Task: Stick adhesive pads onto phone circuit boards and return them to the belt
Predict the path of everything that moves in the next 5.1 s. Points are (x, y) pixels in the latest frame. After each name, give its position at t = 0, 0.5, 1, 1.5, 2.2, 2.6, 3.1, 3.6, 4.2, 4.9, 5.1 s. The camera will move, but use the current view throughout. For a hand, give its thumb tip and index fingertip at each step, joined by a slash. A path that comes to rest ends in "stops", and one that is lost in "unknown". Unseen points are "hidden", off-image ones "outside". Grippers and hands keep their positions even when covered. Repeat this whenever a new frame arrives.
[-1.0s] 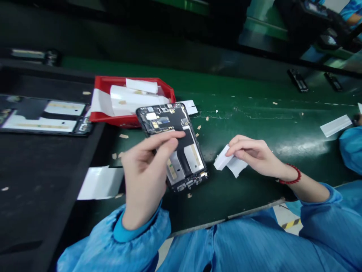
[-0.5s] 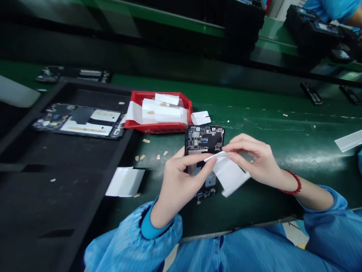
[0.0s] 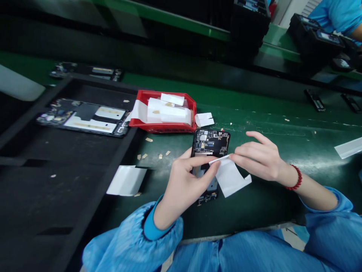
black phone frame with circuit board: (209, 164) (210, 164) (209, 162) (209, 165) (203, 171) (208, 171) (194, 156) (183, 152) (182, 145) (184, 147) (183, 148)
long white backing paper strip: (231, 175) (228, 178) (225, 178) (225, 180) (238, 180) stops
left hand: (216, 161)/(222, 160) (217, 161)/(222, 162) (218, 162)/(221, 160) (217, 160)/(220, 160) (202, 154)/(206, 135) (205, 157)/(198, 121) (177, 135)/(198, 133) (178, 162)/(199, 125) (178, 158)/(193, 118) (175, 153)/(190, 123) (174, 155)/(189, 124)
right hand: (239, 159)/(233, 161) (233, 157)/(233, 157) (232, 156)/(232, 159) (236, 160)/(232, 166) (192, 137)/(188, 141) (191, 140)/(197, 144) (184, 143)/(189, 152) (187, 161)/(198, 168) (182, 165)/(191, 173) (181, 166)/(189, 174) (185, 158)/(192, 161)

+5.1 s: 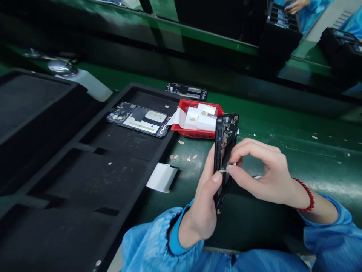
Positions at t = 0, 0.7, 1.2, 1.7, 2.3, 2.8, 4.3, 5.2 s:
black phone frame with circuit board: (225, 159) (219, 155) (221, 152) (220, 152) (223, 151) (221, 159) hidden (337, 120)
long white backing paper strip: (257, 178) (257, 178) (257, 178) (257, 178) (257, 178) (257, 178) (257, 178) (301, 215)
tiny adhesive pad: (223, 171) (221, 177) (222, 178) (222, 178) (224, 176) (214, 171) hidden hidden
left hand: (219, 165)/(230, 137) (214, 170)/(224, 142) (216, 176)/(221, 144) (215, 176)/(220, 141) (219, 177)/(222, 143) (199, 173)/(217, 149) (256, 188)/(260, 178) (270, 212)/(266, 199)
right hand: (227, 168)/(234, 173) (229, 184)/(223, 189) (227, 177)/(223, 182) (225, 176)/(224, 181) (225, 176)/(223, 179) (230, 176)/(216, 179) unknown

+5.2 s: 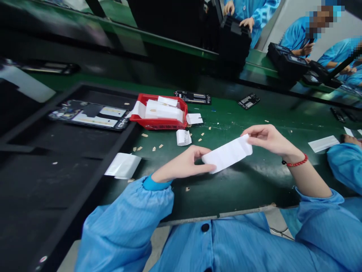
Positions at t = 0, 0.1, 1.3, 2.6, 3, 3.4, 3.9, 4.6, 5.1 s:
black phone frame with circuit board: (193, 97) (193, 97) (193, 97) (217, 99) (198, 125) (188, 123) (190, 128) (184, 129) (201, 144)
long white backing paper strip: (227, 154) (229, 154) (144, 101) (147, 100) stops
curled white adhesive pad sheet: (184, 138) (184, 138) (184, 138) (221, 156) stops
left hand: (220, 169)/(221, 164) (220, 165)/(218, 161) (110, 116)/(78, 100) (219, 156)/(222, 145) (188, 124)/(175, 111) (176, 131)/(180, 129) (176, 129)/(186, 129) (174, 130)/(183, 126) (190, 135)/(182, 126)
right hand: (244, 142)/(240, 140) (251, 143)/(249, 143) (160, 96)/(165, 97) (214, 112)/(219, 94) (192, 135)/(200, 108) (182, 122)/(184, 116) (187, 124)/(179, 123) (185, 122)/(187, 126) (171, 104)/(175, 107)

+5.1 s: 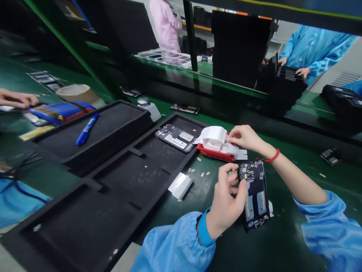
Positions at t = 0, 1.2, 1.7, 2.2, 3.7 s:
black phone frame with circuit board: (254, 194) (241, 191) (241, 187) (241, 185) (239, 184)
left hand: (245, 180)/(239, 167) (234, 176)/(228, 163) (232, 176)/(225, 163) (230, 181)/(224, 165) (232, 177)/(226, 161)
right hand: (227, 139)/(230, 142) (242, 184)/(246, 186) (242, 179)/(245, 187) (242, 179)/(243, 186) (246, 181)/(239, 177)

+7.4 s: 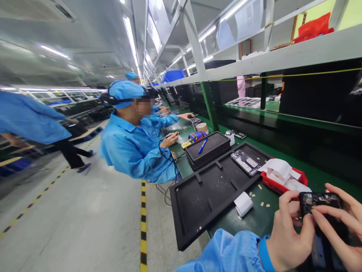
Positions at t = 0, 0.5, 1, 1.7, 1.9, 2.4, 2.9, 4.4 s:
black phone frame with circuit board: (325, 227) (312, 220) (309, 216) (316, 237) (315, 237) (308, 230) (306, 220) (305, 216)
left hand: (310, 219)/(301, 194) (300, 210)/(305, 209) (294, 206)/(302, 209) (305, 211)/(300, 191) (304, 209)/(299, 192) (296, 207)/(291, 192) (295, 209)/(290, 191) (296, 210)/(290, 188)

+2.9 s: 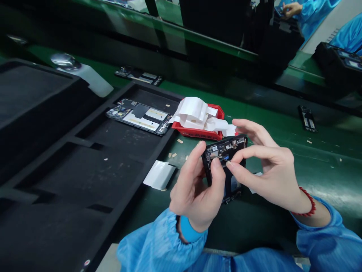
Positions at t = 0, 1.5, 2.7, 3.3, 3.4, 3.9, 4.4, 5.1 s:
black phone frame with circuit board: (226, 168) (225, 167) (225, 169) (227, 161) (230, 159) (228, 162) (244, 172) (240, 170)
curled white adhesive pad sheet: (256, 181) (256, 181) (256, 181) (256, 181) (256, 181) (262, 189) (264, 188) (262, 191)
left hand: (215, 159)/(204, 143) (216, 159)/(200, 142) (213, 159)/(195, 140) (227, 152)/(217, 133) (238, 154)/(230, 134) (233, 159)/(240, 160) (255, 177)/(257, 173) (248, 172)/(252, 175)
right hand: (228, 163)/(231, 171) (230, 162)/(229, 171) (225, 161)/(235, 160) (226, 145)/(231, 145) (230, 139)/(232, 135) (259, 184)/(255, 183) (263, 179)/(256, 178) (262, 177)/(256, 177)

